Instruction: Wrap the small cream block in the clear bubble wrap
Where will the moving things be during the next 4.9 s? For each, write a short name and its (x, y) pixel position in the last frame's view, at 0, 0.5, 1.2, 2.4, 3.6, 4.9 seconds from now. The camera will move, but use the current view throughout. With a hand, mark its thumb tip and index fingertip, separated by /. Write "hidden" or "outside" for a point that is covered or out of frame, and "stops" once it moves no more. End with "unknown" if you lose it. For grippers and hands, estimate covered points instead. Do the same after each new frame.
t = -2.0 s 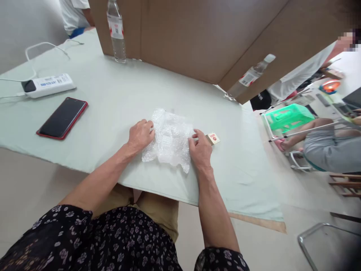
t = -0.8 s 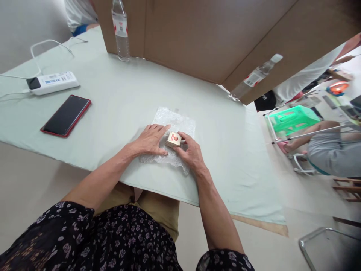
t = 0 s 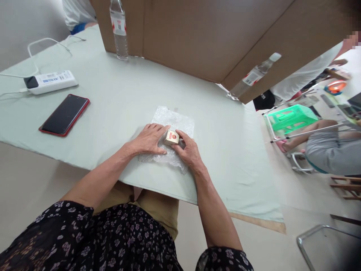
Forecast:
clear bubble wrap sheet: (171, 137) (170, 137) (171, 129) (172, 131) (170, 129) (172, 127)
left hand: (165, 151)/(170, 127) (159, 141)/(168, 128) (171, 139)/(169, 138) (168, 136)/(164, 136) (154, 134)/(145, 128) (159, 136)/(157, 135)
right hand: (173, 145)/(174, 130) (172, 145)/(175, 129) (178, 148)/(175, 149) (187, 136)/(185, 135) (167, 144)/(166, 136) (166, 144)/(166, 135)

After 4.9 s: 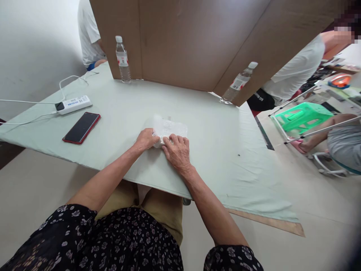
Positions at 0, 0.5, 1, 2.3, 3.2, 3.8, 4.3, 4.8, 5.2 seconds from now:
small cream block with red print: (163, 141) hidden hidden (172, 143) hidden hidden hidden hidden hidden
clear bubble wrap sheet: (168, 131) (172, 132) (173, 131) (175, 134) (171, 131) (169, 130) (170, 134) stops
right hand: (164, 146)/(163, 139) (164, 146)/(164, 139) (166, 147)/(167, 140) (177, 141)/(186, 136) (172, 136)/(177, 129) (170, 143)/(167, 130) (177, 138)/(179, 130) (169, 125)/(174, 129) (172, 125)/(175, 126)

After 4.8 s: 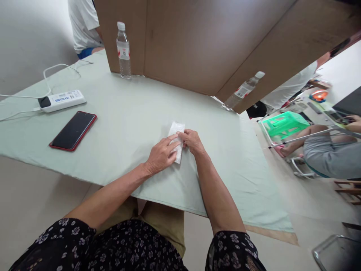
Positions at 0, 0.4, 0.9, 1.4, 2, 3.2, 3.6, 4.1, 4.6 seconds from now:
clear bubble wrap sheet: (177, 141) (177, 139) (179, 141) (177, 153) (173, 155) stops
left hand: (173, 150)/(179, 144) (174, 151)/(180, 148) (174, 150)/(179, 147) (174, 151)/(174, 142) (170, 157)/(174, 146) (172, 150)/(167, 153) (174, 154)/(174, 151) (176, 152)/(173, 152) (176, 152)/(170, 153)
right hand: (175, 132)/(179, 135) (177, 131)/(180, 132) (178, 130)/(179, 129) (176, 152)/(173, 150) (176, 156)/(169, 150) (169, 159)/(171, 144) (169, 158)/(171, 149) (177, 148)/(172, 147) (176, 147)/(174, 149)

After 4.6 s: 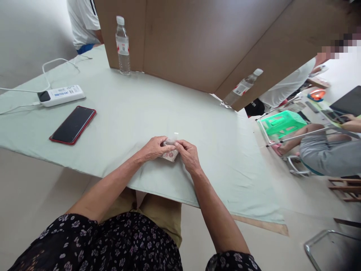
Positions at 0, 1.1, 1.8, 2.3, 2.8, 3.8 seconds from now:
left hand: (175, 147)/(169, 148) (174, 145)/(171, 148) (170, 137)/(167, 149) (167, 137)/(163, 148) (167, 143)/(168, 143) (163, 137)/(164, 140)
right hand: (174, 143)/(172, 145) (174, 137)/(174, 138) (172, 144)/(170, 144) (169, 151)/(165, 149) (172, 150)/(167, 149) (168, 151)/(169, 141)

